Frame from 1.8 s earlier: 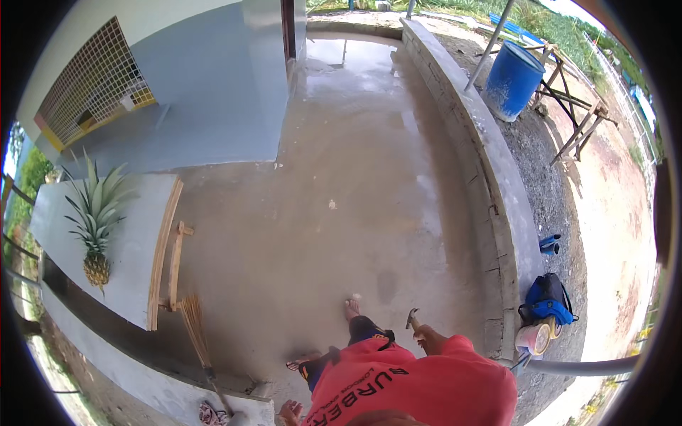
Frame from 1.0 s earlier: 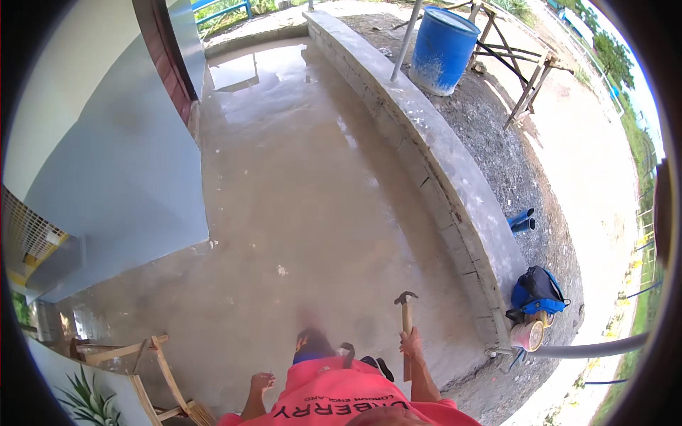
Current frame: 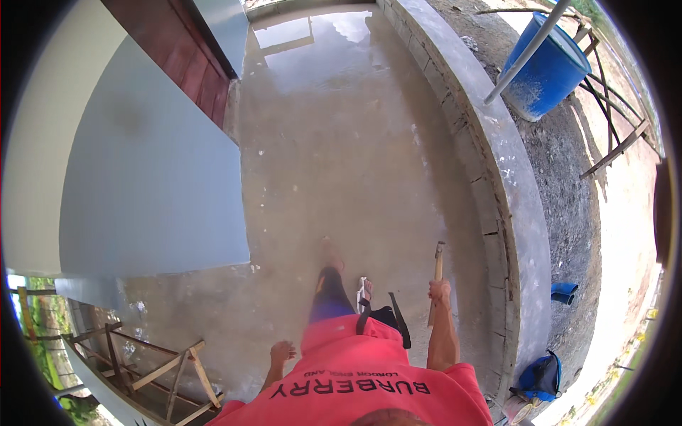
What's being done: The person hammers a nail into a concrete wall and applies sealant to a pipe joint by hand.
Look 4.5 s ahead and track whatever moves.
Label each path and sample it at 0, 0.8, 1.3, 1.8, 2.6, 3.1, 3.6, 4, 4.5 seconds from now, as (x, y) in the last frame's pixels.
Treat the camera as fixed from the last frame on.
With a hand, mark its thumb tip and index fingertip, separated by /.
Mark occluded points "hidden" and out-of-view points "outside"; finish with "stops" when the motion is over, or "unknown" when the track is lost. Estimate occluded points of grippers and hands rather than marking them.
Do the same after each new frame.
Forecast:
claw hammer with wooden handle: (438, 275) (407, 141) (380, 71) (343, 67) (325, 16) outside outside outside outside
steel nail: hidden hidden hidden (221, 1) outside outside outside outside hidden
left hand: (292, 344)/(293, 343) (213, 151)/(214, 154) (250, 170)/(250, 175) (221, 0)/(221, 2) outside outside outside outside outside
right hand: (433, 282)/(435, 283) (378, 265)/(383, 269) (375, 77)/(384, 77) (336, 71)/(348, 72) (319, 19)/(325, 19) outside (281, 35)/(285, 36) (288, 20)/(292, 21) outside

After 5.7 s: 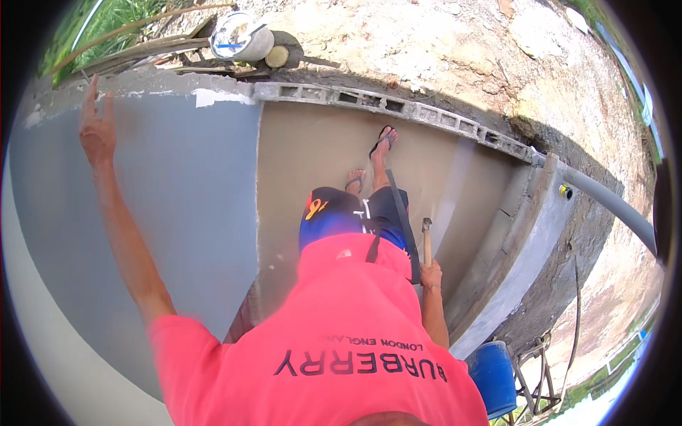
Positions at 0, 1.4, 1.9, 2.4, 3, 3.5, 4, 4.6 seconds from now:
claw hammer with wooden handle: (428, 250) (427, 180) (364, 139) (369, 170) (359, 133) (365, 126) (425, 150) (432, 173)
steel nail: (86, 78) hidden hidden hidden hidden hidden (354, 209) (280, 211)
left hand: (108, 93)/(96, 77) (48, 135)/(38, 129) unknown
right hand: (421, 261)/(430, 261) (420, 185)/(425, 188) (357, 144)/(363, 149) (367, 179)/(374, 172) (366, 138)/(362, 127) (371, 130)/(370, 120) (429, 158)/(437, 149) (432, 184)/(440, 181)

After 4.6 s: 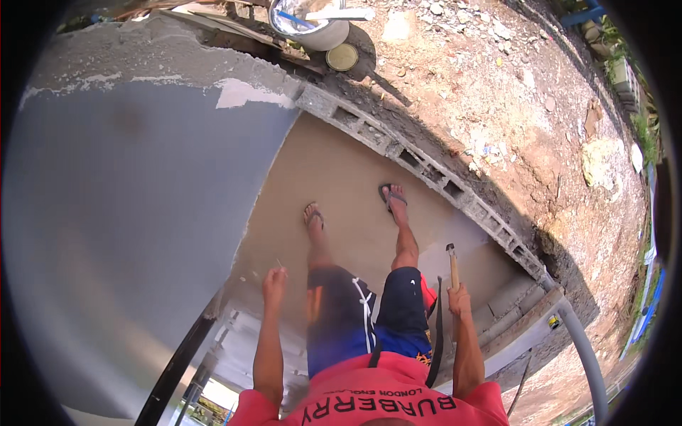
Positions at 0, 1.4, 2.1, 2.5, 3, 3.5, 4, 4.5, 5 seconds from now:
claw hammer with wooden handle: (454, 276) hidden hidden hidden (326, 295) (389, 192) (372, 122) (368, 122) (366, 123)
short blue pipe: (300, 16) (300, 16) (300, 16) (303, 22) (321, 23) (350, 116) (349, 117) (350, 114) (352, 111)
left hand: (281, 271)/(282, 271) (288, 127)/(295, 128) (292, 23)/(292, 15) (283, 29)/(285, 25) (302, 39)/(287, 43) (339, 130)/(332, 142) (341, 132)/(335, 140) (345, 128)/(337, 138) (344, 124)/(335, 133)
right hand: (450, 288)/(456, 286) (327, 339)/(332, 342) (300, 319)/(309, 327) (290, 310)/(300, 318) (310, 303)/(322, 308) (377, 201)/(394, 198) (363, 133)/(379, 125) stops

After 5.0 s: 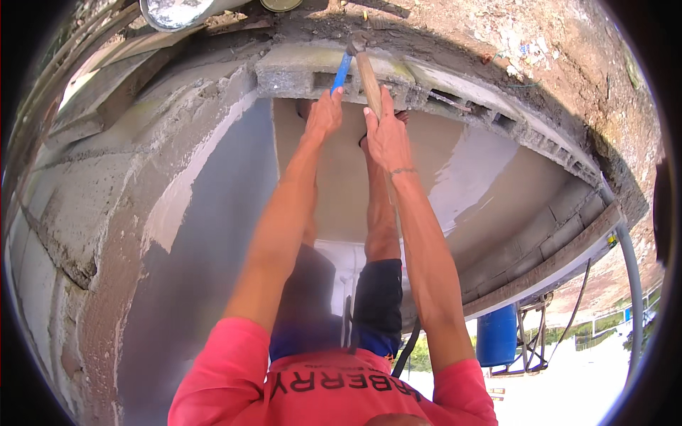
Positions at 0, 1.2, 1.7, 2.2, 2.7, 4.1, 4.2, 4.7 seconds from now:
claw hammer with wooden handle: (371, 87) (394, 291) (387, 272) (369, 150) (385, 130) (383, 117) (382, 120) (365, 135)
short blue pipe: (341, 76) (598, 42) (526, 162) (420, 127) (410, 88) (408, 90) (410, 90) (405, 87)
left hand: (338, 89)/(331, 99) (588, 19)/(560, 0) (539, 158)/(532, 135) (426, 125)/(431, 115) (414, 83)/(421, 78) (415, 83)/(421, 83) (417, 82)/(422, 83) (411, 79)/(419, 79)
right hand: (373, 108)/(391, 86) (400, 290)/(392, 286) (399, 278)/(381, 262) (374, 153)/(358, 149) (387, 130)/(375, 129) (384, 123)/(372, 112) (384, 126)/(371, 115) (368, 143)/(355, 130)

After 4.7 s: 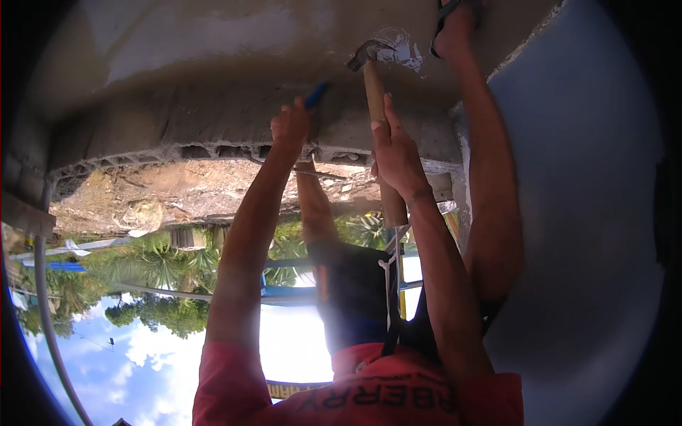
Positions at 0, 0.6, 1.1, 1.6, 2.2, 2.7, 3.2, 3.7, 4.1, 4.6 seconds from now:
claw hammer with wooden handle: (378, 115) (366, 136) (371, 122) (362, 129) (399, 83) (405, 70) (390, 69) (390, 73) (364, 91) (352, 117)
short blue pipe: (313, 98) (316, 94) (317, 95) (293, 99) (301, 86) (310, 90) (273, 80) (305, 89) stops
left hand: (309, 111)/(299, 106) (309, 108)/(304, 98) (313, 112)/(304, 105) (248, 92)/(247, 80) (277, 92)/(281, 78) (291, 95)/(293, 80) (271, 102)/(263, 96) (300, 103)/(292, 100) (298, 104)/(291, 101) (304, 104)/(297, 100)
right hand: (377, 126)/(390, 104) (370, 138)/(376, 121) (368, 140)/(386, 113) (358, 144)/(376, 118) (406, 132)/(414, 78) (413, 122)/(421, 64) (402, 114)/(408, 55) (398, 116)/(406, 66) (365, 113)/(381, 70) (351, 133)/(367, 104)

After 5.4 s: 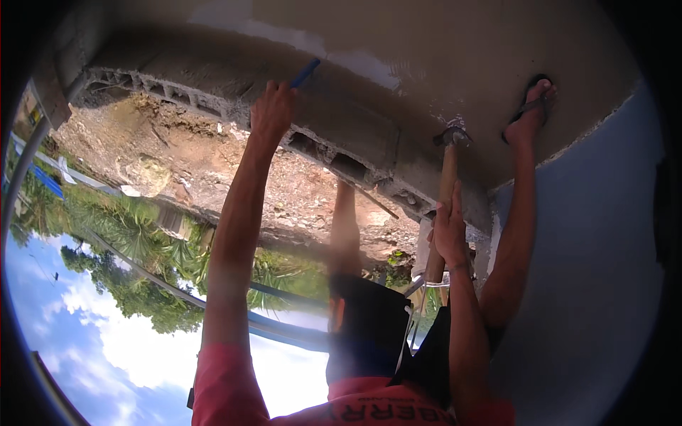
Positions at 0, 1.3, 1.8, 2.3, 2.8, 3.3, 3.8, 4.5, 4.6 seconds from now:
claw hammer with wooden handle: (448, 192) (293, 249) (241, 193) (176, 140) (167, 70) (162, 53) (157, 39) (161, 48) (161, 42)
short blue pipe: (302, 77) (185, 184) (137, 157) (132, 67) (172, 35) (167, 41) (164, 41) (164, 43) (169, 40)
left hand: (297, 91)/(287, 92) (191, 206)/(197, 199) (137, 179)/(146, 182) (130, 79)/(135, 85) (168, 43)/(169, 48) (162, 52)/(167, 49) (160, 49)/(166, 48) (164, 53)/(161, 58) (168, 51)/(166, 56)
right hand: (441, 206)/(459, 185) (290, 268)/(299, 262) (225, 208)/(241, 197) (162, 155)/(189, 134) (156, 87)/(179, 68) (156, 57)/(171, 36) (152, 47)/(165, 24) (156, 54)/(175, 31) (155, 52)/(172, 29)

